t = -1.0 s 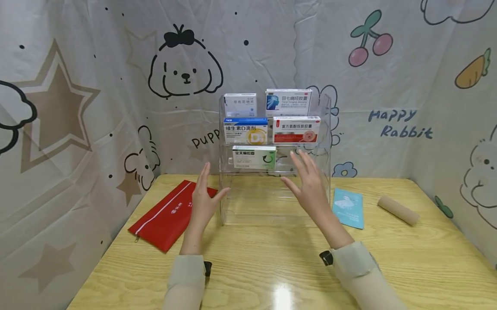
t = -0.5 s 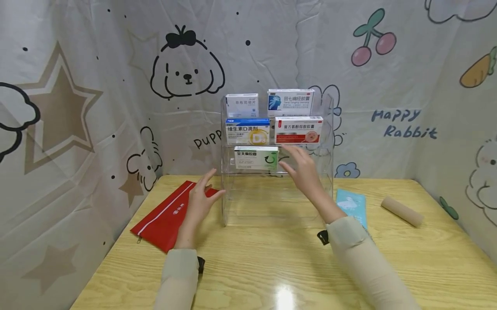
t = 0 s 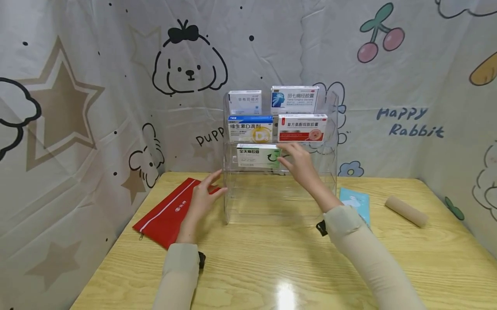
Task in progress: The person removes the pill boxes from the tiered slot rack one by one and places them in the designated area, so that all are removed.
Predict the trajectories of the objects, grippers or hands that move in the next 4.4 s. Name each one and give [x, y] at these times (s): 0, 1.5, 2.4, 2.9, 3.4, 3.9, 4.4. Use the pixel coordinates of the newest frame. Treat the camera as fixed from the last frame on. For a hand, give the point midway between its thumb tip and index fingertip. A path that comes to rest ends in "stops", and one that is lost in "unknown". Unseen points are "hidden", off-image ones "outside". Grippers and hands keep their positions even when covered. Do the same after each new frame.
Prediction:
white and green pill box: [259, 156] [262, 149] [265, 163] [260, 190] [256, 219] [250, 235] [247, 240]
right hand: [275, 152] [279, 148] [286, 165] [280, 189] [275, 213] [269, 228] [266, 231]

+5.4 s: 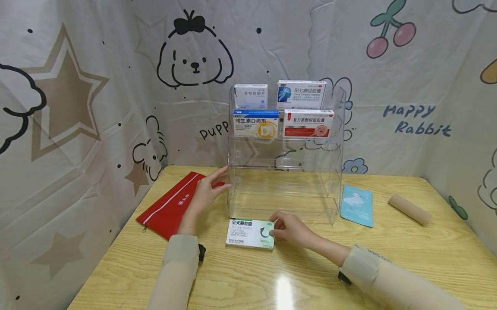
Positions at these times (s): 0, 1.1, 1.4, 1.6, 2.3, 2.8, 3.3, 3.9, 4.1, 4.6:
right hand: [269, 226] [270, 220] [277, 203] [287, 186] [317, 132] [321, 118] [319, 118] [319, 119] [319, 119] [321, 112]

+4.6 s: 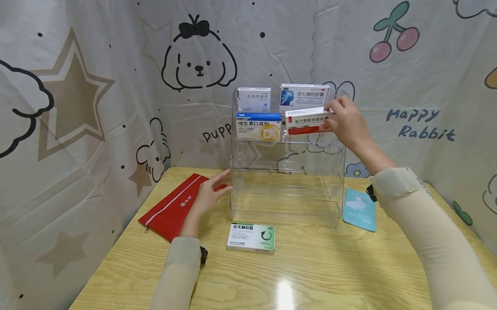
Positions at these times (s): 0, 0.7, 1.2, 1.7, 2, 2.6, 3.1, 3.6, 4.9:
white and red pill box: [310, 121] [315, 107] [311, 123] [309, 155] [309, 174] [308, 210] [310, 230] [311, 239] [309, 241]
right hand: [323, 115] [331, 106] [328, 122] [327, 152] [326, 171] [322, 204] [323, 220] [323, 228] [318, 229]

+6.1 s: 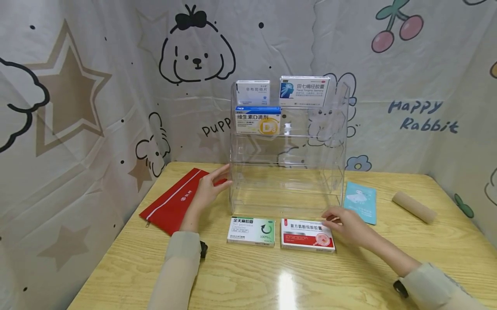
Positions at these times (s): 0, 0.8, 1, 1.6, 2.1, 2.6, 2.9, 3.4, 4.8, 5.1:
blue, white and yellow vitamin D box: [258, 121] [258, 121] [258, 121] [258, 121] [258, 120] [258, 121] [257, 120] [259, 120] [275, 122] [269, 148]
right hand: [320, 219] [308, 168] [302, 154] [281, 121] [272, 117] [272, 118] [272, 117] [273, 116] [294, 123] [290, 148]

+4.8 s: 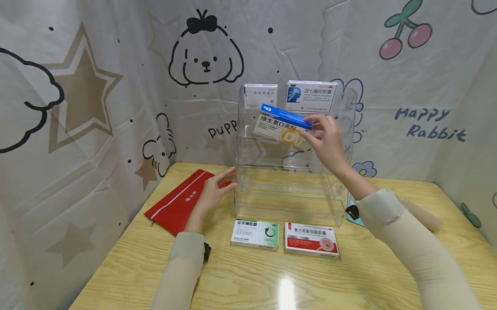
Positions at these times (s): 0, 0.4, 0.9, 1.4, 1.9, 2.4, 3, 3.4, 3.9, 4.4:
blue, white and yellow vitamin D box: [282, 125] [276, 150] [268, 197] [257, 240] [252, 263] [251, 267] stops
right hand: [301, 127] [297, 152] [288, 194] [276, 233] [270, 253] [269, 256] [269, 255] [269, 256] [270, 254] [278, 236]

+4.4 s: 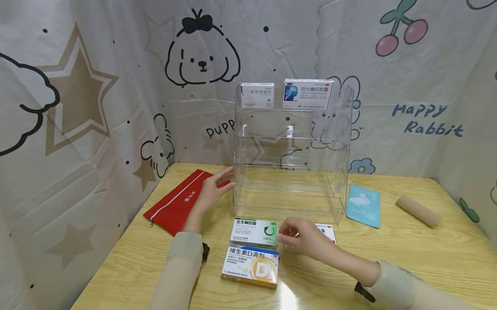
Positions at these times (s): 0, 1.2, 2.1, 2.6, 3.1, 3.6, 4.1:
white pill box with blue head picture: [308, 95] [308, 95] [307, 94] [307, 94] [306, 88] [311, 81] [315, 92]
right hand: [277, 235] [327, 98] [323, 87] [323, 85] [321, 78] [328, 74] [334, 88]

